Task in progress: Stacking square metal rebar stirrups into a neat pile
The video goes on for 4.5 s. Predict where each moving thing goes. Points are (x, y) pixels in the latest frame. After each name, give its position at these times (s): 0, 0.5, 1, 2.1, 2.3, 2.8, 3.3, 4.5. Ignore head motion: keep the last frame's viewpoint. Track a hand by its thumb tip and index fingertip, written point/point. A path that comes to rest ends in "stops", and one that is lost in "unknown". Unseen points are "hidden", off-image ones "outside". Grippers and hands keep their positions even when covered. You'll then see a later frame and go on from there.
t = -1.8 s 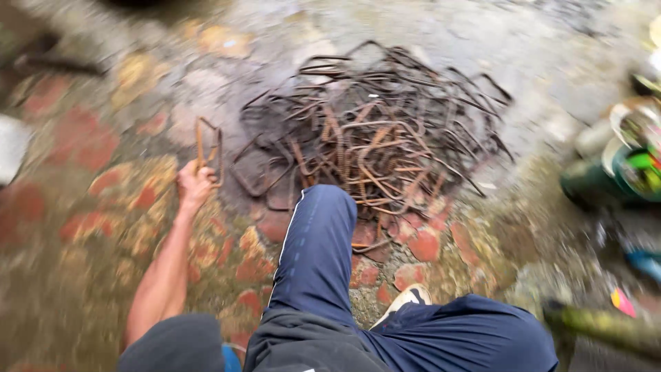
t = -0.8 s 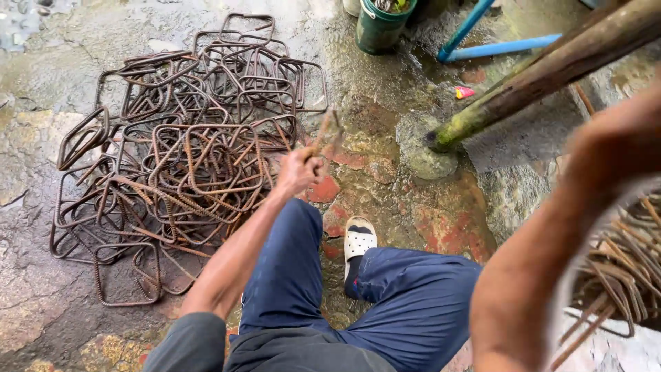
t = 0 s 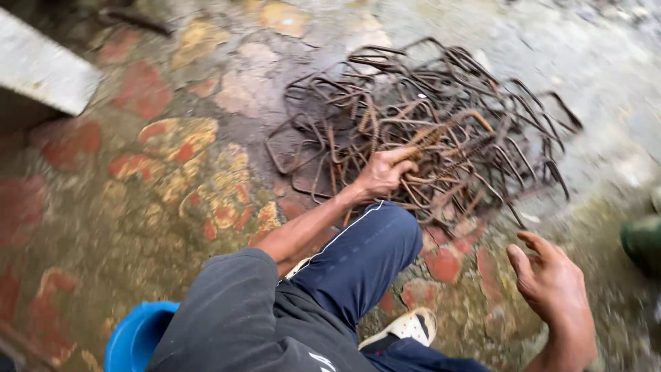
rusty square rebar stirrup: (449, 139) (258, 135) (209, 115) (223, 128) (223, 128) (223, 128) hidden hidden
dark square rebar stirrup: hidden (294, 148) (294, 148) (238, 94) (227, 110) stops
rusty square rebar stirrup: hidden hidden hidden hidden hidden (369, 121) (287, 108) (236, 125)
rusty square rebar stirrup: hidden hidden (437, 162) (437, 162) (438, 152) (435, 151) (435, 145) (414, 168)
left hand: (408, 167)/(419, 166) (261, 151)/(265, 147) (207, 136)/(214, 137) (242, 129)/(236, 128) (273, 125)/(255, 108) (380, 145)/(373, 135) (255, 92)/(264, 93) (389, 152)/(395, 148)
right hand: (510, 251)/(516, 240) (481, 158)/(480, 150) (509, 166)/(512, 160) (420, 186)/(416, 164) (405, 189)/(402, 166) (404, 190)/(408, 178) (442, 153)/(440, 148) (450, 150)/(445, 134)

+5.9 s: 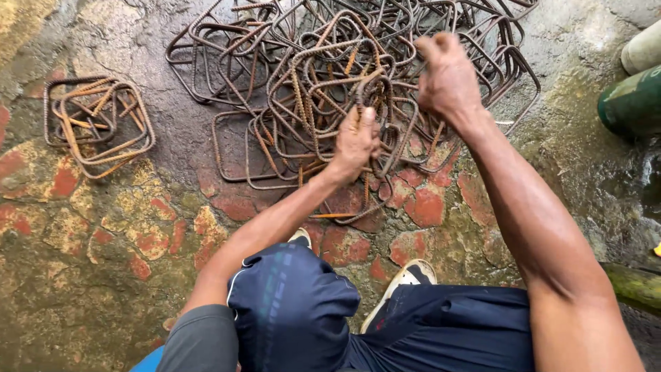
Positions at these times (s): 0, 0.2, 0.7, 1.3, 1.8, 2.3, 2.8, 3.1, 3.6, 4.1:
rusty square rebar stirrup: (374, 119) (392, 91) (90, 109) (117, 114) (117, 114) hidden hidden hidden hidden hidden
rusty square rebar stirrup: hidden hidden (353, 95) (355, 113) (385, 117) (93, 86) (132, 98) (132, 98) hidden hidden
rusty square rebar stirrup: hidden hidden hidden hidden hidden (349, 89) (349, 89) (350, 87) (307, 83) (109, 126)
left hand: (370, 110)/(372, 114) (360, 106)/(371, 103) (88, 81)/(76, 85) (309, 114)/(302, 107) (363, 107)/(355, 107) (17, 85)/(22, 73) (234, 122)/(233, 118) (315, 84)/(303, 82) (266, 52)/(282, 77) (125, 153)/(132, 153)
right hand: (434, 74)/(413, 50) (467, 60)/(455, 20) (448, 88)/(436, 58) (402, 102)/(387, 78) (428, 82)/(414, 50) (423, 104)/(407, 75) (397, 115)/(385, 99) (410, 114)/(398, 93) (405, 118)/(388, 96) (354, 129)/(341, 110)

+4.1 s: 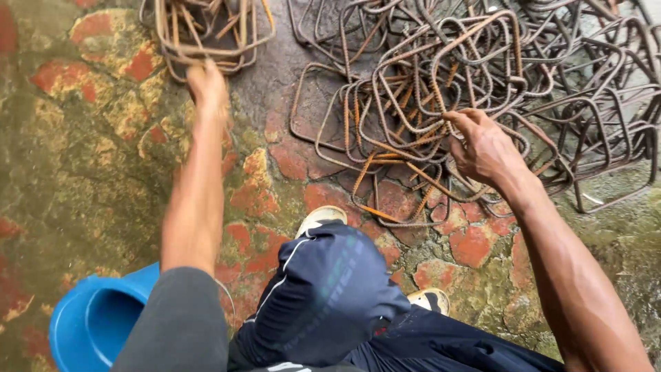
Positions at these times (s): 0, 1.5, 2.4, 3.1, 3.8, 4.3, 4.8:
rusty square rebar stirrup: (475, 64) outside hidden hidden hidden hidden hidden
left hand: (204, 57)/(210, 61) outside (188, 22)/(186, 31) (273, 31)/(257, 50) unknown
right hand: (450, 138)/(445, 111) (530, 145)/(539, 116) (508, 154)/(516, 128) (508, 147)/(515, 122) (534, 157)/(544, 133) (546, 156)/(559, 130) (538, 152)/(546, 129)

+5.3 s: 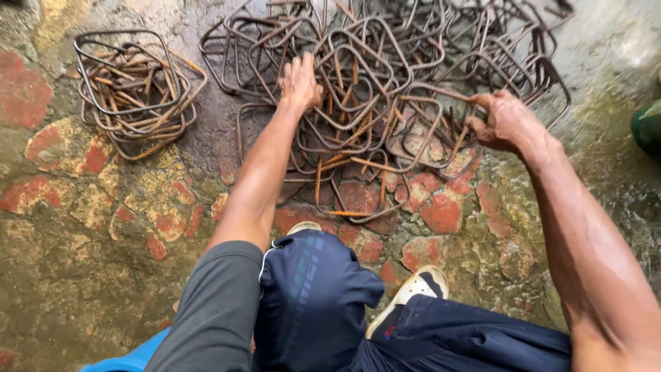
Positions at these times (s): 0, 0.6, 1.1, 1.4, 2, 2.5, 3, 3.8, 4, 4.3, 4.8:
rusty square rebar stirrup: (325, 88) (169, 58) (109, 100) (141, 100) (141, 100) hidden hidden hidden hidden hidden hidden
rusty square rebar stirrup: hidden hidden (343, 88) (343, 88) (345, 70) (205, 42) (110, 81) (120, 98) hidden hidden hidden
dark square rebar stirrup: hidden hidden hidden hidden hidden (361, 71) (361, 71) (361, 71) (361, 71) (359, 61) outside
left hand: (319, 89)/(308, 59) (165, 22)/(170, 13) (139, 115)/(125, 104) (184, 91)/(170, 85) (362, 111)/(344, 118) outside/(192, 16) (129, 119)/(133, 109) (324, 95)/(319, 93) (354, 130)/(352, 117) (353, 105)/(350, 101) outside/(165, 0)
right hand: (467, 122)/(470, 103) (472, 110)/(477, 91) (458, 116)/(462, 95) (458, 109)/(461, 89) (472, 118)/(476, 101) (459, 129)/(458, 113) (459, 133)/(446, 125) (435, 132)/(434, 110) (421, 147)/(416, 127) (411, 152)/(416, 140) (414, 157)/(419, 149)

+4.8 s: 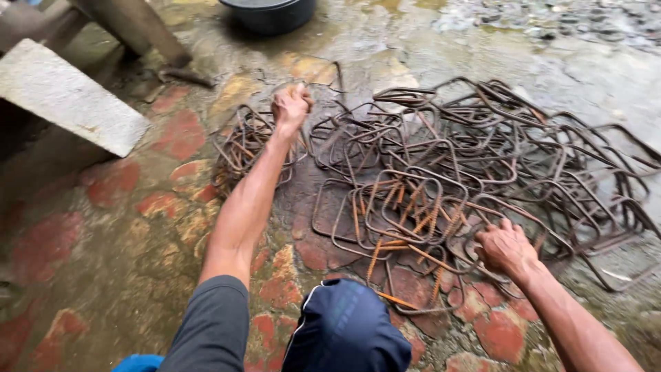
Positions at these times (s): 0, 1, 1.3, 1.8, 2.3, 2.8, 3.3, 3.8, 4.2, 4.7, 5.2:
dark square rebar stirrup: (313, 88) (262, 142) hidden hidden hidden hidden hidden hidden hidden hidden hidden
rusty square rebar stirrup: hidden (420, 175) (420, 173) (361, 158) (257, 142) (271, 140) (271, 140) hidden hidden hidden hidden
dark square rebar stirrup: hidden (418, 200) (418, 200) (418, 200) (418, 200) (418, 200) (448, 190) (266, 109) (266, 143) hidden hidden
rusty square rebar stirrup: hidden hidden hidden hidden (499, 239) (502, 240) (495, 239) (512, 245) (511, 242) (498, 233) (508, 233)
left hand: (300, 88)/(311, 97) (383, 188)/(381, 163) (384, 171)/(381, 174) (332, 108)/(335, 114) (244, 165)/(229, 163) (358, 173)/(359, 171) (422, 177)/(423, 190) (248, 78)/(262, 78) (261, 168)/(244, 170) (417, 216)/(411, 209) (456, 224)/(446, 223)
right hand: (477, 253)/(484, 247) (478, 247)/(486, 243) (488, 257)/(487, 249) (486, 249)/(491, 249) (515, 244)/(507, 227) (514, 247)/(516, 238) (527, 254)/(529, 247) (542, 249)/(538, 241) (538, 250)/(549, 256) (529, 244)/(528, 237) (538, 244)/(537, 241)

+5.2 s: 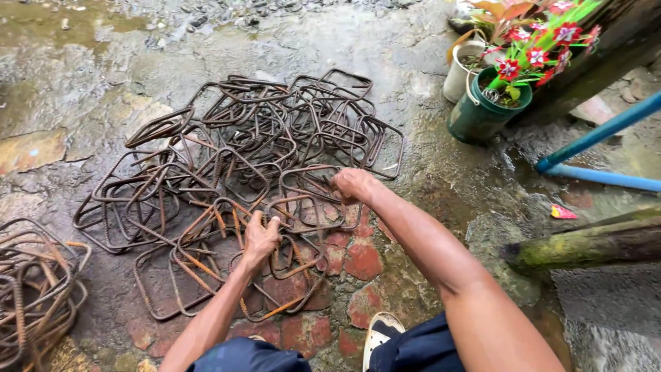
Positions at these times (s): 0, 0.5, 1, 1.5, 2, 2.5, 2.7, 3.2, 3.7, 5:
rusty square rebar stirrup: (294, 232) (18, 244) outside outside outside hidden hidden hidden hidden hidden
orange rusty square rebar stirrup: (274, 284) (274, 284) (274, 284) (274, 284) (213, 264) outside outside stops
orange rusty square rebar stirrup: hidden hidden hidden hidden hidden (226, 240) (226, 240) (231, 236) (230, 235) outside
left hand: (278, 220)/(272, 224) outside outside (236, 263)/(227, 251) (201, 252)/(204, 255) outside (35, 330)/outside (197, 240)/(187, 232) (214, 220)/(217, 209) (124, 272)/(122, 281)
right hand: (339, 190)/(339, 188) (343, 190)/(344, 186) (344, 186)/(343, 182) (333, 191)/(335, 187) (340, 184)/(342, 177) (345, 182)/(340, 178) (347, 184)/(345, 179) (334, 183)/(333, 179) (352, 182)/(356, 181) (340, 185)/(337, 183)

